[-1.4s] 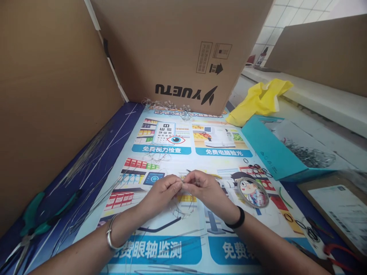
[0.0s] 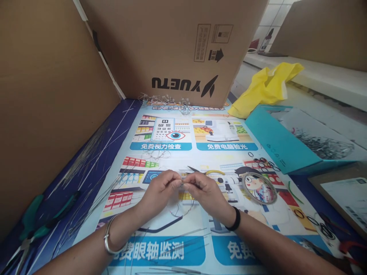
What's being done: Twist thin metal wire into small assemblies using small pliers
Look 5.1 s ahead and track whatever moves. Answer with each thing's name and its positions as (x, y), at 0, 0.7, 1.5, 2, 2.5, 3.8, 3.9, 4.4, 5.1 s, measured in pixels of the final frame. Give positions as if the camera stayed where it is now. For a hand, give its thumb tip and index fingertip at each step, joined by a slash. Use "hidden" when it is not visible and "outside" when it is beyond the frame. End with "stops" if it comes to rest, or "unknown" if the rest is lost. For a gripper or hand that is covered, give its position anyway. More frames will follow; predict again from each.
small yellow-handled pliers: (199, 172) (199, 172) (199, 172) (201, 175) (207, 175) (198, 186) (197, 188) (198, 186) (198, 182)
looped thin wire assembly: (181, 200) (181, 202) (181, 204) (174, 183) (174, 184) (178, 190) (178, 191) (177, 191) (177, 182)
left hand: (180, 180)/(181, 186) (179, 181)/(181, 186) (181, 181)/(180, 187) (169, 168)/(170, 175) (172, 169)/(174, 169) (180, 183)/(183, 188) (180, 183)/(181, 190) (175, 182)/(177, 187) (173, 187)/(177, 187)
right hand: (185, 185)/(185, 185) (186, 184)/(187, 187) (186, 183)/(186, 187) (207, 179)/(202, 172) (213, 184)/(205, 171) (195, 188)/(190, 187) (196, 189)/(189, 187) (193, 188)/(188, 184) (199, 186)/(203, 177)

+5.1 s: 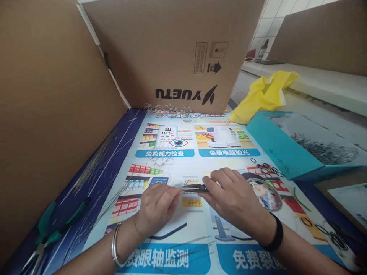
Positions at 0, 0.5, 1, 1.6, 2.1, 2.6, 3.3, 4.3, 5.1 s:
small yellow-handled pliers: (201, 188) (199, 190) (200, 191) (206, 182) (217, 198) (194, 206) (149, 249) (141, 257) (195, 187)
looped thin wire assembly: (181, 188) (181, 188) (181, 189) (180, 187) (175, 181) (159, 172) (140, 164) (135, 160) (157, 195)
left hand: (176, 193)/(181, 193) (178, 198)/(182, 196) (179, 198)/(182, 198) (174, 186)/(176, 187) (164, 172)/(165, 175) (146, 157)/(147, 162) (128, 147)/(127, 156) (122, 144)/(122, 154) (158, 170)/(155, 177)
right hand: (202, 192)/(205, 183) (206, 192)/(204, 184) (205, 192)/(206, 186) (205, 187)/(212, 182) (214, 195)/(228, 199) (195, 207)/(210, 208) (152, 255)/(160, 247) (149, 260)/(148, 249) (195, 193)/(202, 192)

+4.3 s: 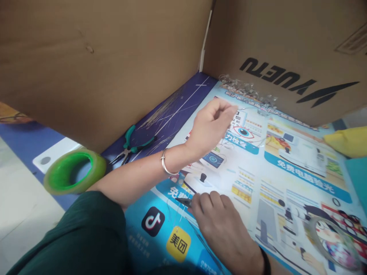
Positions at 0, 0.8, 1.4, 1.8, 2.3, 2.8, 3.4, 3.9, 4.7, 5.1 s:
small yellow-handled pliers: (191, 203) (265, 187) (269, 183) (269, 186) (266, 190) (265, 186) (271, 183) (267, 186) (261, 185) (262, 187)
looped thin wire assembly: (244, 130) (248, 174) (241, 190) (244, 191) (244, 191) (256, 195) (248, 187) (240, 182) (234, 183) (235, 183)
left hand: (237, 106)/(232, 116) (261, 152)/(249, 157) (261, 176)/(250, 179) (267, 180)/(253, 181) (265, 183)/(251, 182) (261, 181)/(256, 186) (257, 170)/(248, 174) (249, 165)/(238, 170) (244, 165)/(235, 170) (244, 163)/(235, 167)
right hand: (196, 210)/(196, 201) (263, 192)/(268, 195) (269, 187)/(271, 189) (267, 188)/(260, 192) (269, 192)/(258, 199) (263, 186)/(265, 201) (270, 184)/(267, 195) (267, 188)/(264, 191) (260, 188)/(264, 193) (260, 188)/(264, 193)

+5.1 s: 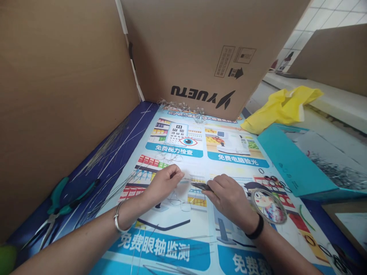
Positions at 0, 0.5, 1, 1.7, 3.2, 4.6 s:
looped thin wire assembly: (181, 196) (181, 198) (181, 199) (186, 201) (186, 198) (190, 201)
left hand: (183, 173)/(178, 180) (185, 176)/(179, 182) (185, 179)/(183, 187) (190, 184)/(188, 192) (186, 179)/(184, 183) (192, 182)/(188, 186)
right hand: (203, 189)/(210, 192) (204, 190)/(211, 191) (204, 194)/(211, 192) (205, 187)/(209, 189) (203, 186)/(206, 186) (201, 191)/(203, 196)

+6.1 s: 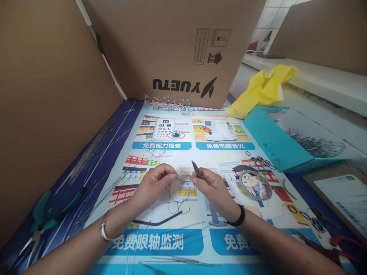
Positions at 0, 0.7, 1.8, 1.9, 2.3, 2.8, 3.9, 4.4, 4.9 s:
small yellow-handled pliers: (198, 173) (199, 180) (195, 183) (194, 184) (194, 179) (188, 186) (191, 181) (191, 178) (185, 185)
looped thin wire assembly: (180, 195) (179, 196) (178, 197) (177, 197) (175, 190) (173, 195) (175, 196) (176, 195) (173, 195)
left hand: (176, 174)/(175, 177) (177, 172)/(178, 174) (180, 180)/(177, 184) (179, 180)/(177, 184) (166, 166)/(164, 173) (167, 173)/(167, 178) (174, 172)/(173, 174) (174, 172)/(173, 173) (170, 170)/(170, 171)
right hand: (193, 177)/(193, 181) (193, 180)/(195, 185) (188, 184)/(191, 188) (188, 186)/(190, 189) (190, 183)/(192, 184) (186, 189)/(186, 187) (191, 184)/(194, 184) (193, 180)/(197, 182) (185, 190)/(191, 200)

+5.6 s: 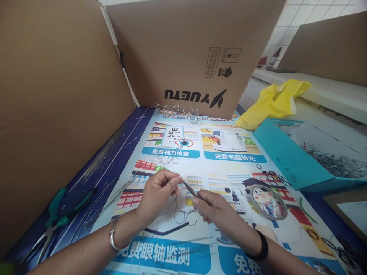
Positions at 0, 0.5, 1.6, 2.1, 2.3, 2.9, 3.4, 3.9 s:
small yellow-handled pliers: (195, 194) (195, 193) (196, 194) (193, 205) (196, 193) (196, 193) (196, 195) (197, 197)
left hand: (180, 178)/(179, 179) (180, 179)/(179, 180) (181, 184)/(188, 175) (177, 177)/(180, 182) (176, 177)/(177, 184) (180, 182)/(180, 189) stops
right hand: (192, 199)/(202, 211) (192, 198)/(201, 210) (194, 198)/(202, 211) (192, 208)/(199, 222) (195, 198)/(202, 211) (195, 198)/(203, 210) (194, 198)/(205, 209) (195, 200)/(206, 211)

